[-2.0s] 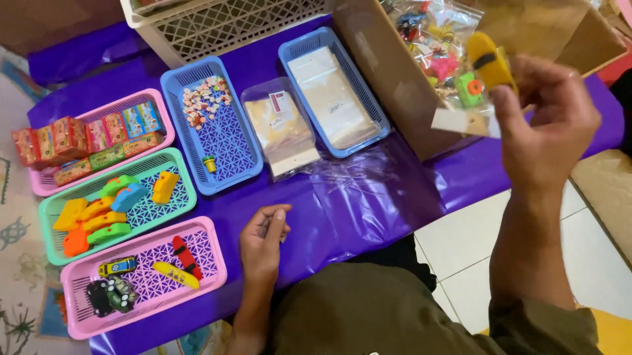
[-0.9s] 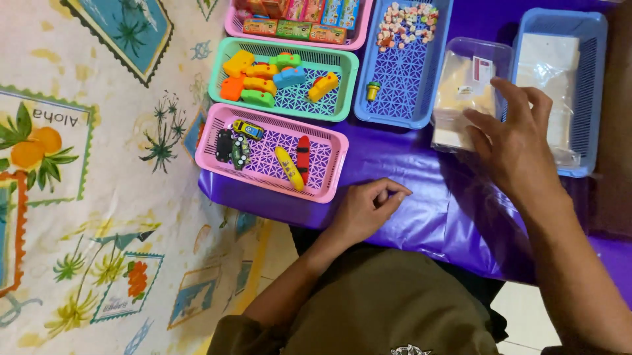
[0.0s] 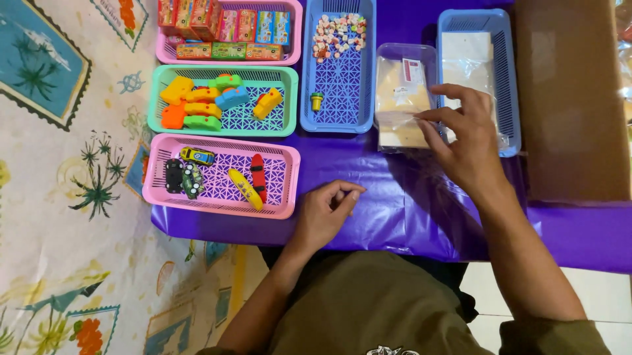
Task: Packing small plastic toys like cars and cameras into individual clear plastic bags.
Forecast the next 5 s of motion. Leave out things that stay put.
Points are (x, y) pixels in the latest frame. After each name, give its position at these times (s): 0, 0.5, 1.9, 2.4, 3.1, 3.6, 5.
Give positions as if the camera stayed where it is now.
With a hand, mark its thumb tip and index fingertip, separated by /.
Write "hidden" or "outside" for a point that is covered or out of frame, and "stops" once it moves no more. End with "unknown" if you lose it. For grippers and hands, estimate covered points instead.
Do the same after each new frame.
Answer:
yellow and blue toy car: (197, 156) (197, 156) (197, 156) (197, 156) (185, 154) (208, 151) (386, 205)
small clear plastic bag: (403, 120) (371, 202) (371, 205) (357, 213) hidden hidden (363, 194)
left hand: (356, 194)/(363, 190) (361, 203)/(360, 170) (349, 215)/(355, 194) (349, 213)/(350, 191) (209, 217)/(200, 207) (204, 211)/(195, 204) (375, 213)/(379, 207)
right hand: (420, 120)/(419, 115) (399, 194)/(386, 194) (387, 209)/(400, 184) (385, 196)/(366, 197) (192, 170)/(179, 157) (200, 161)/(192, 145) (378, 218)/(385, 188)

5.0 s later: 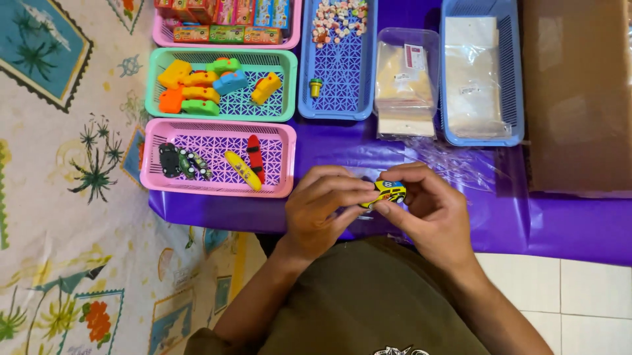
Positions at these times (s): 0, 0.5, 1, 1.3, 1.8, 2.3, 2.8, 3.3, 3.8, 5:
yellow and blue toy car: (385, 192) (370, 197) (351, 197) (344, 201) (347, 200) (352, 192) (362, 192) (365, 191) (363, 199) (376, 192)
left hand: (375, 199)/(379, 193) (360, 203)/(357, 195) (340, 188)/(340, 175) (336, 186)/(341, 184) (337, 189)/(343, 186) (348, 202)/(342, 184) (356, 199)/(351, 188) (362, 199)/(353, 188) (361, 204)/(356, 188) (349, 194)/(359, 186)
right hand: (377, 204)/(385, 175) (388, 194)/(377, 176) (359, 216)/(364, 184) (358, 211)/(357, 197) (357, 212)/(362, 194) (363, 201)/(373, 174) (370, 195)/(369, 169) (361, 202)/(363, 168) (377, 208)/(371, 184) (388, 197)/(385, 176)

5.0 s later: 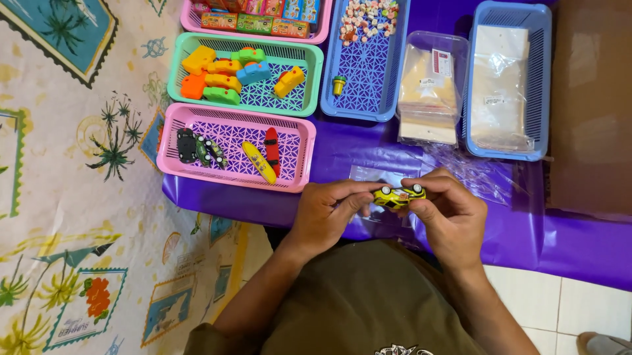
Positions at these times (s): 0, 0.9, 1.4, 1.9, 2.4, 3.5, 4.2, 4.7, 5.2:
yellow and blue toy car: (399, 195) (398, 192) (390, 193) (387, 193) (397, 192) (395, 200) (396, 202) (388, 196) (388, 206)
left hand: (372, 194)/(381, 188) (386, 202)/(382, 174) (381, 197)/(386, 179) (374, 195)/(379, 176) (373, 205)/(392, 175) (385, 204)/(389, 185) (386, 206)/(381, 185) (377, 199)/(373, 185) (378, 203)/(376, 190)
right hand: (410, 201)/(409, 179) (409, 205)/(413, 175) (385, 212)/(407, 172) (387, 221)/(402, 180) (408, 198)/(414, 180) (401, 208)/(417, 182) (399, 216)/(412, 191) (428, 213)/(413, 192) (414, 238)/(386, 190)

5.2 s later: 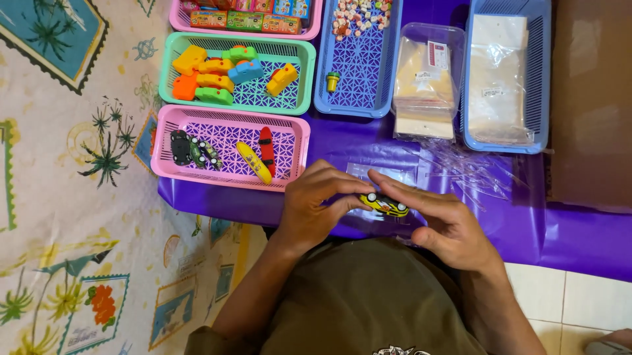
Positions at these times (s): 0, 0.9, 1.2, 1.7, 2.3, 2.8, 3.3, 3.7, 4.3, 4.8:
yellow and blue toy car: (383, 204) (383, 206) (392, 213) (403, 196) (428, 198) (425, 204) (411, 204) (415, 197) (401, 196) (397, 192)
small clear plastic bag: (385, 185) (385, 185) (385, 185) (385, 185) (394, 199) (409, 201) (429, 204) (431, 202) (434, 198) (422, 200)
left hand: (374, 201)/(371, 188) (373, 202)/(373, 192) (379, 210)/(375, 199) (392, 201)/(388, 161) (385, 202)/(383, 195) (389, 196)/(388, 192) (402, 199)/(403, 193) (398, 202)/(401, 196) (398, 216)/(402, 181) (393, 218)/(398, 161)
right hand: (410, 237)/(382, 188) (449, 241)/(385, 191) (456, 229)/(369, 190) (404, 229)/(410, 182) (431, 208)/(432, 188) (431, 209)/(429, 194) (415, 212)/(423, 196) (411, 206)/(422, 183) (400, 213)/(415, 189) (401, 207)/(413, 178)

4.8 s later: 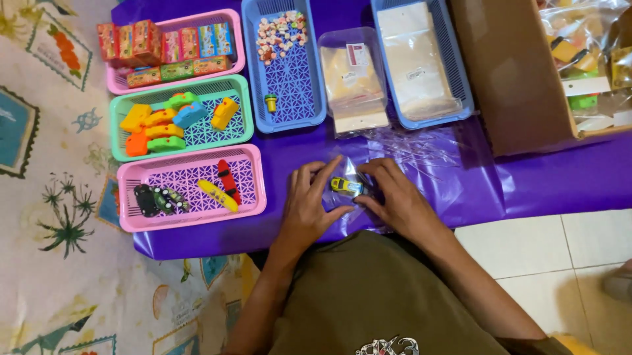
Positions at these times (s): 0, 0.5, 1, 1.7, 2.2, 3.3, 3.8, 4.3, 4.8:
yellow and blue toy car: (347, 186) (341, 184) (335, 182) (330, 178) (331, 175) (323, 189) (318, 189) (331, 186) (333, 188)
small clear plastic bag: (346, 187) (333, 191) (323, 193) (317, 195) (318, 193) (311, 195) (314, 180) stops
left hand: (352, 212)/(338, 158) (350, 214)/(335, 154) (347, 214)/(331, 154) (346, 217)/(330, 152) (345, 217)/(330, 153) (340, 200)/(316, 146) (312, 182)/(309, 169) (317, 181)/(317, 170) (321, 181)/(321, 171)
right hand: (355, 199)/(357, 169) (352, 197)/(350, 169) (353, 193)/(345, 166) (340, 189)/(340, 165) (348, 179)/(341, 163) (338, 186)/(343, 183) (362, 174)/(356, 138) (347, 175)/(352, 173) (350, 179)/(354, 166)

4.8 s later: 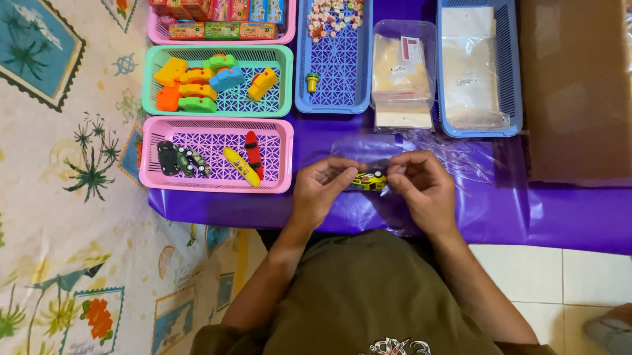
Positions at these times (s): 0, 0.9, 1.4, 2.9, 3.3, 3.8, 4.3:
yellow and blue toy car: (368, 180) (368, 184) (370, 186) (367, 205) stops
small clear plastic bag: (370, 173) (369, 172) (370, 171) (364, 183) (360, 186) (362, 185) (357, 193)
left hand: (357, 171)/(358, 162) (355, 168)/(356, 163) (353, 172)/(352, 168) (358, 183)/(343, 145) (346, 182)/(343, 170) (338, 193)/(349, 183) (336, 200)/(347, 185)
right hand: (389, 174)/(395, 162) (385, 181)/(393, 172) (391, 180)/(397, 179) (370, 182)/(369, 174) (371, 179)/(373, 175) (374, 182)/(379, 171) (340, 169)/(339, 166)

